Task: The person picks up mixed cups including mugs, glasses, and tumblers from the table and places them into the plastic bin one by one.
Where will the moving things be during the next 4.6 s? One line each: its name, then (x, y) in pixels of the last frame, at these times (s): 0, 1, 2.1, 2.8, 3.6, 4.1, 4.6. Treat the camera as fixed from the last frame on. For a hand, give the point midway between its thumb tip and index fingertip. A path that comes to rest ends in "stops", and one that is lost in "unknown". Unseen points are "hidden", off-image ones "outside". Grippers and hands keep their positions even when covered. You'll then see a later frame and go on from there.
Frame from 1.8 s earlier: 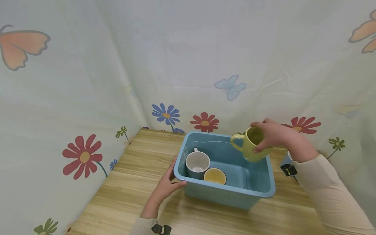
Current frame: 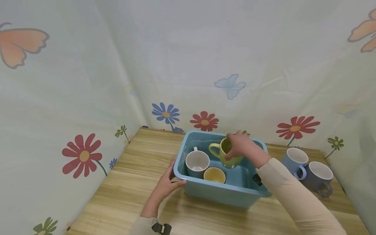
yellow-green mug: (229, 153) (225, 155) (221, 155) (219, 156) stops
right hand: (221, 147) (217, 150) (216, 150) (213, 151) (211, 154) stops

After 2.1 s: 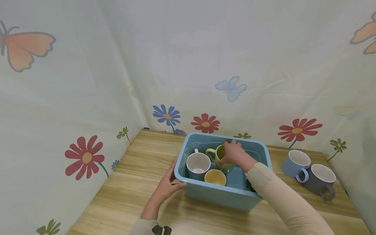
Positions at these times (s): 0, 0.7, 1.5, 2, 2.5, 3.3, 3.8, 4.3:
right hand: (217, 152) (214, 154) (212, 156) stops

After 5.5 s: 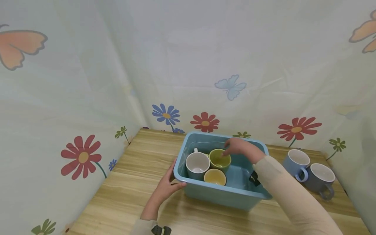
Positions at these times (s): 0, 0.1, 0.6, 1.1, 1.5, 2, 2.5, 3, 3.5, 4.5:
right hand: (218, 150) (219, 150) (223, 147) (232, 147) (241, 149) (255, 151) (274, 153) (287, 157) (299, 161) (311, 162)

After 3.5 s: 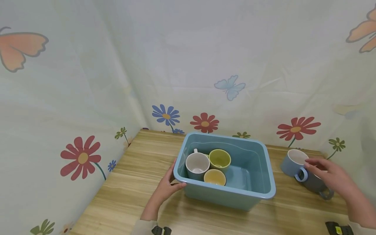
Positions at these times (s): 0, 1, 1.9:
right hand: (299, 161) (310, 161) (316, 165)

